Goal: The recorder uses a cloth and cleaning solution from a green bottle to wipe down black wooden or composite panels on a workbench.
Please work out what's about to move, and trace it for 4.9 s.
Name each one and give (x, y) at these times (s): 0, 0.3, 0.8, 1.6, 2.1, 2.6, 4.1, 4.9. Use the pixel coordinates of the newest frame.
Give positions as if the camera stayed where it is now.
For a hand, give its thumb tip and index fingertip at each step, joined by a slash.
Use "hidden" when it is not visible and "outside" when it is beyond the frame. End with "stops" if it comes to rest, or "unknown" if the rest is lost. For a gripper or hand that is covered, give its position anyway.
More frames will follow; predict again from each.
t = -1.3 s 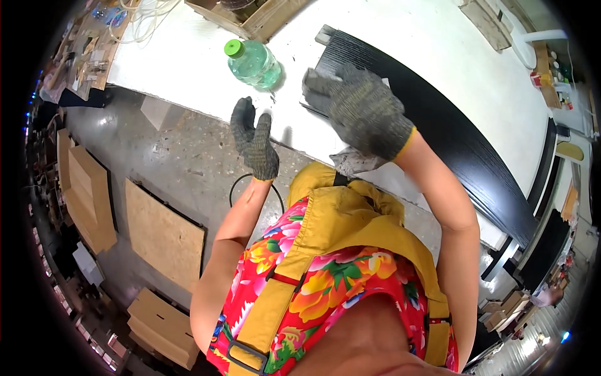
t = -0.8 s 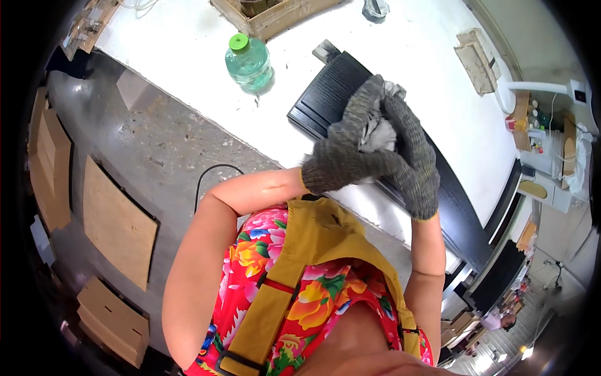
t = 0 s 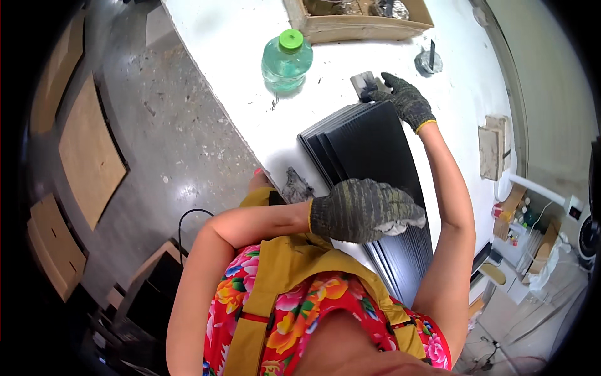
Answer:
crumpled gray wiping cloth: (399, 224) (399, 224) (399, 220) (397, 225) (398, 230) (398, 222) (387, 234) (384, 236)
small black-stained gray scraper plate: (364, 85) (363, 75) (417, 71) (380, 80) stops
thin black putty applicator: hidden hidden hidden hidden hidden (421, 8) (339, 131) (410, 97)
left hand: (402, 230)/(422, 220) (398, 228)/(419, 217) (403, 228)/(418, 221) (397, 229)/(417, 217) (398, 231)/(418, 220) (403, 227)/(421, 216) (377, 232)/(403, 233) (375, 235)/(400, 237)
right hand: (371, 94)/(384, 74) (357, 83)/(367, 66) (434, 68)/(414, 69) (391, 59)/(404, 59) (379, 4)/(393, 4) (428, 28)/(425, 29) (371, 146)/(359, 130) (429, 119)/(418, 108)

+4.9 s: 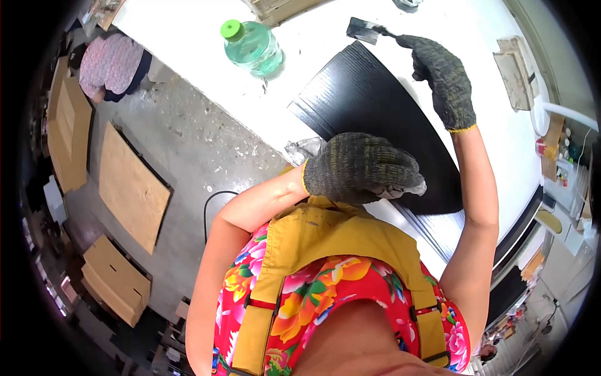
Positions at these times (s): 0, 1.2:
right hand: (415, 48)/(402, 42) (398, 38)/(392, 35)

